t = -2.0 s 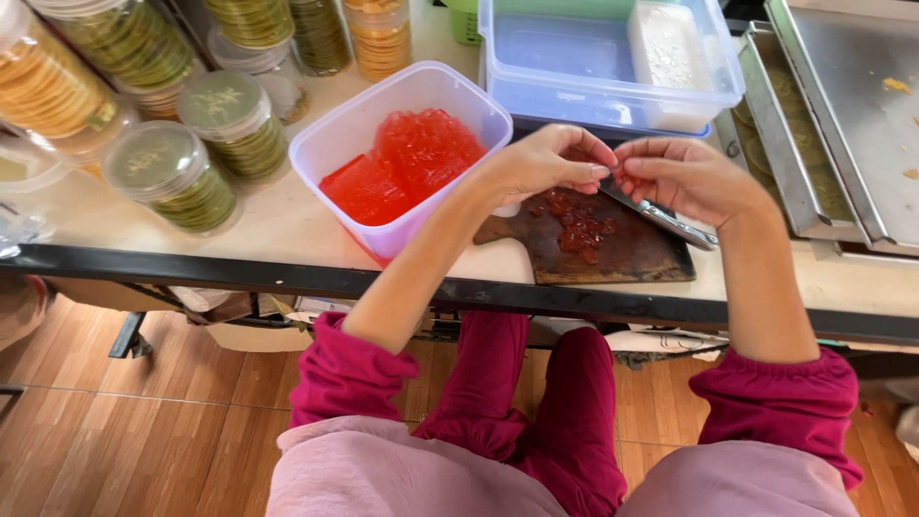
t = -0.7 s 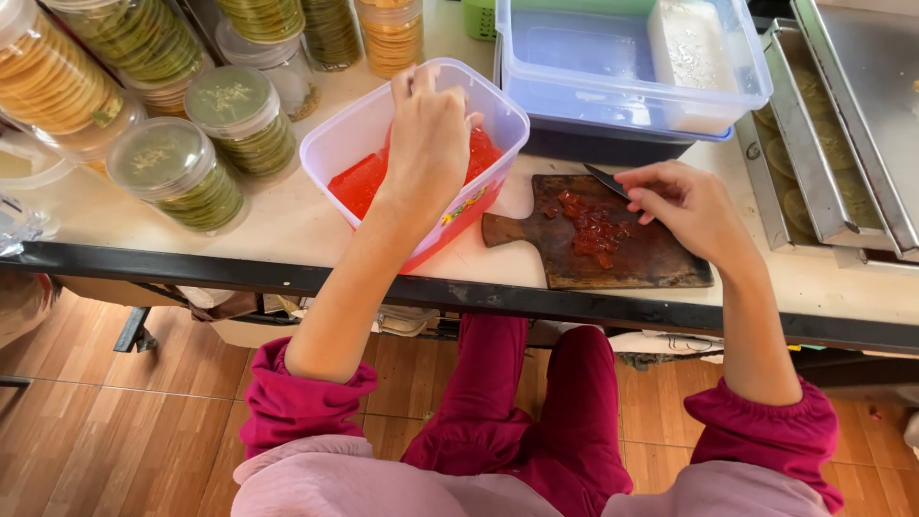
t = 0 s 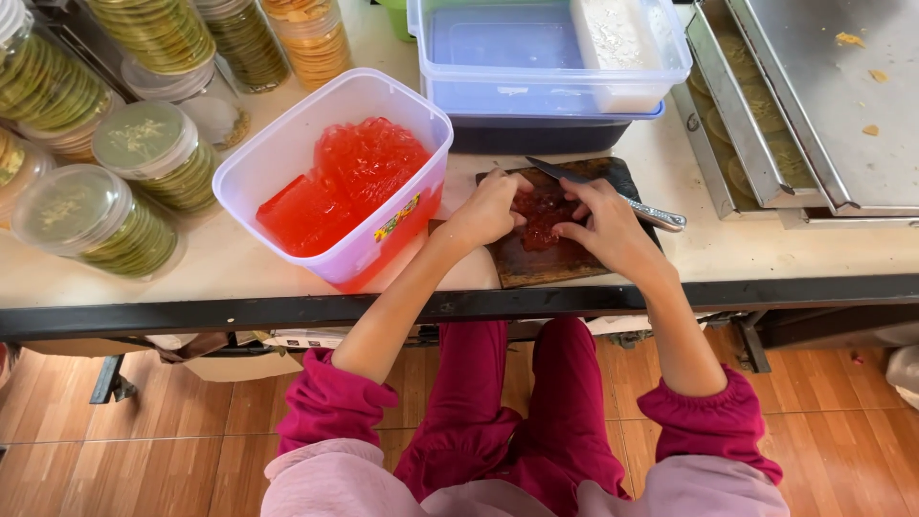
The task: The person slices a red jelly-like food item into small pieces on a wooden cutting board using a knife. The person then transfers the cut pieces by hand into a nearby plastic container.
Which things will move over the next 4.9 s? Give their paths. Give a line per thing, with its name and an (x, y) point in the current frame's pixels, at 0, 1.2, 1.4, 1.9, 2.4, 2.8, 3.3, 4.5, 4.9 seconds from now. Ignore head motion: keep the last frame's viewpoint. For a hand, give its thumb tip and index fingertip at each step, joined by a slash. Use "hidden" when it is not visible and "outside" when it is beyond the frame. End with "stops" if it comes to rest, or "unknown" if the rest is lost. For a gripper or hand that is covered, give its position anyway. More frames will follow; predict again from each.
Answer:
handful of chopped red jelly: (543, 217) (553, 216) (547, 215) (556, 193) (565, 196) (570, 193) (566, 178) hidden hidden
left hand: (523, 221)/(529, 186) (550, 257)/(537, 200) (552, 254)/(538, 197) (567, 225)/(564, 178) (567, 213)/(563, 175) (561, 199)/(559, 173) (558, 184)/(569, 165) (393, 127)/(404, 85) (530, 259)/(535, 199)
right hand: (557, 229)/(563, 182) (556, 249)/(542, 212) (550, 238)/(534, 212) (568, 211)/(556, 193) (578, 206)/(566, 188) (583, 200)/(570, 183) (591, 180)/(573, 166) (497, 133)/(480, 122) (529, 255)/(534, 217)

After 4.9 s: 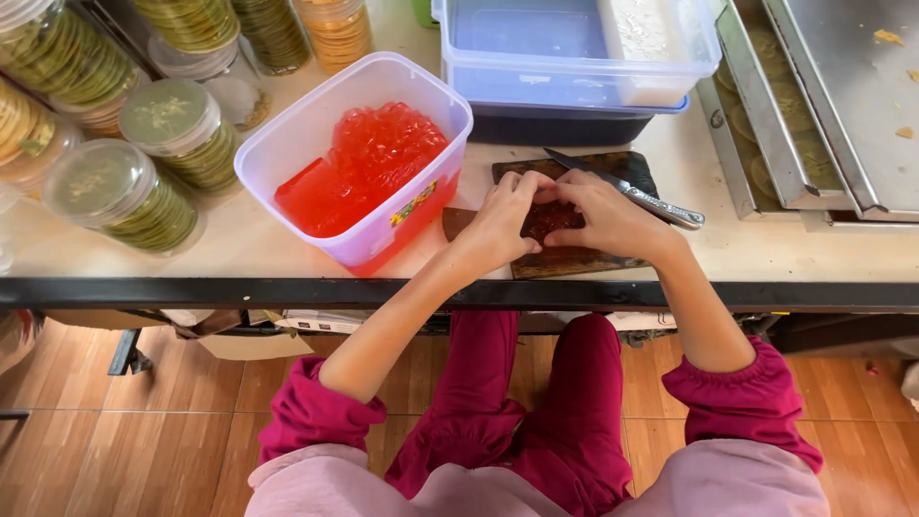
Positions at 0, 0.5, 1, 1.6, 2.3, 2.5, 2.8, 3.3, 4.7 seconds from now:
handful of chopped red jelly: (551, 220) (559, 217) (552, 211) (563, 184) (392, 128) hidden hidden hidden hidden
left hand: (539, 251)/(547, 190) (547, 248)/(539, 201) (556, 240)/(545, 195) (571, 207)/(572, 183) (387, 127)/(395, 121) (387, 126)/(394, 103) (524, 241)/(526, 196) (500, 166)/(527, 148) (501, 188)/(526, 178)
right hand: (538, 247)/(545, 209) (572, 238)/(559, 196) (559, 220)/(548, 199) (571, 197)/(565, 183) (420, 119)/(408, 136) (428, 120)/(405, 112) (540, 245)/(530, 188) (556, 250)/(535, 231) (541, 129)/(531, 120)

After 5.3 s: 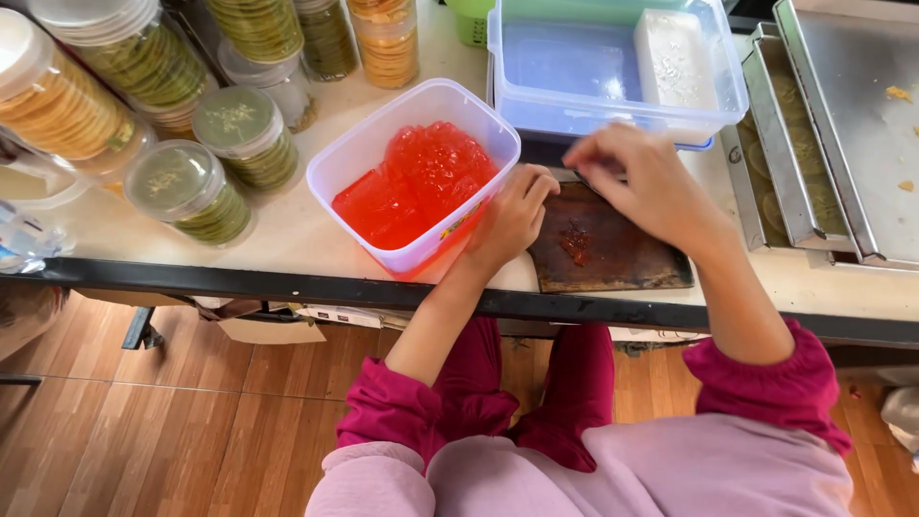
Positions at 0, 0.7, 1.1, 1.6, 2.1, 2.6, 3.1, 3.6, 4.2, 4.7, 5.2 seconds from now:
handful of chopped red jelly: (576, 241) (582, 255) (571, 253) (605, 219) (468, 140) hidden hidden hidden hidden hidden hidden
left hand: (538, 193)/(558, 189) (542, 186)/(568, 183) (540, 186)/(567, 182) (546, 186)/(568, 183) (489, 235)/(497, 236) (352, 153)/(363, 115) (370, 154)/(384, 141) (379, 163)/(391, 153) (383, 163)/(394, 154) (377, 157)/(394, 161) (409, 204)/(414, 198)
right hand: (578, 175)/(565, 169) (584, 262)/(577, 258) (582, 260)/(577, 264) (600, 234)/(592, 237) (473, 149)/(449, 147) (423, 229)/(391, 189) (455, 178)/(438, 168) (446, 195)/(400, 138) (452, 129)/(439, 122) (454, 158)/(452, 151) (435, 192)/(478, 203)

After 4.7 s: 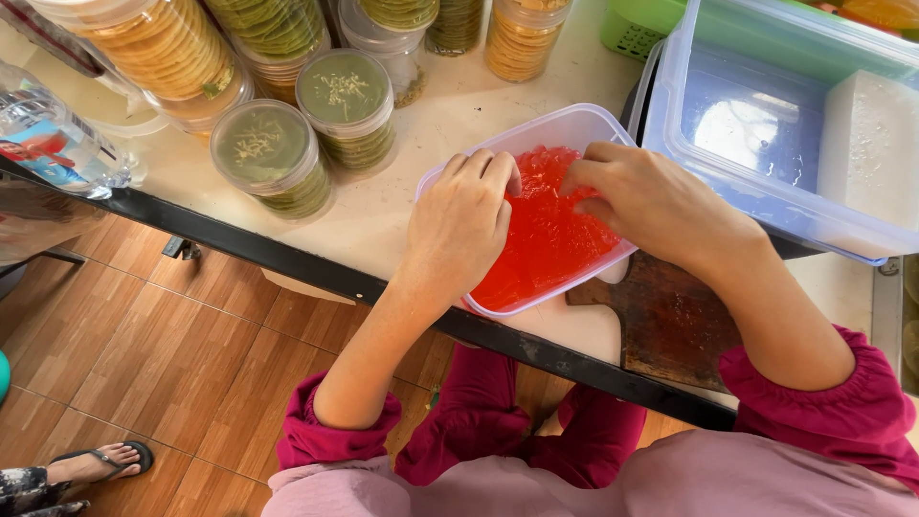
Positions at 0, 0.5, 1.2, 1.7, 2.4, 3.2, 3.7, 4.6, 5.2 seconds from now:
knife with silver handle: (750, 287) (750, 287) (750, 287) (750, 287) (750, 287) (750, 287) (750, 287) (770, 310) (825, 386)
slab of red jelly: hidden hidden hidden hidden (499, 297) (731, 249) (709, 311) (722, 330) (722, 330)
left hand: (494, 189)/(510, 198) (510, 247)/(515, 237) (499, 211)/(513, 199) (471, 183)/(514, 154) (484, 179)/(518, 162) (510, 167)/(528, 155) (763, 401)/(800, 399) (739, 355)/(741, 313) (738, 345)/(743, 304)
right hand: (577, 209)/(576, 197) (555, 256)/(597, 276) (540, 280)/(523, 276) (491, 300)/(485, 300) (488, 286)/(489, 299) (722, 245)/(688, 256) (719, 305)/(704, 294) (760, 325)/(771, 302) (796, 415)/(797, 371)

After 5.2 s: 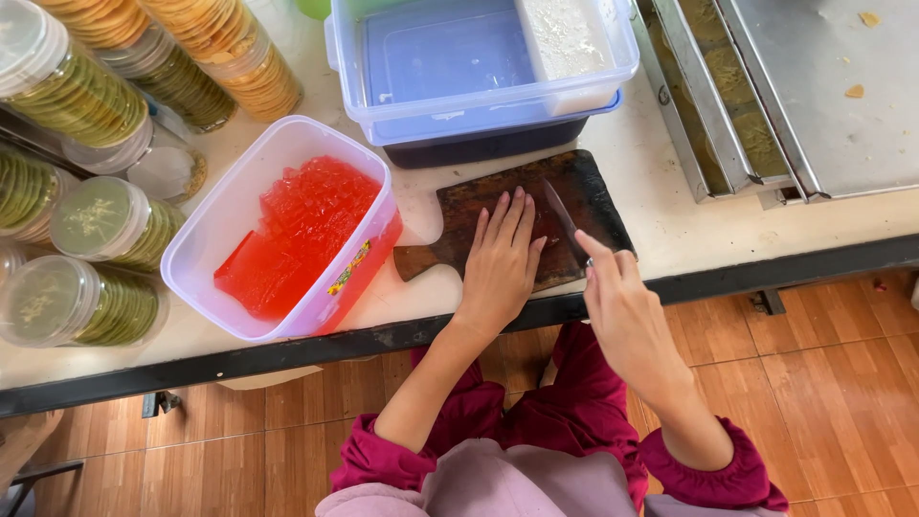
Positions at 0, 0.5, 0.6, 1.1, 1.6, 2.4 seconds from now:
knife with silver handle: (574, 241) (559, 248) (559, 248) (551, 240) (570, 276) (555, 254)
right hand: (589, 275)/(576, 237) (578, 292)/(564, 250) (577, 292)/(562, 251) (567, 285)/(554, 245) (592, 333)/(574, 282) (572, 305)/(558, 259)

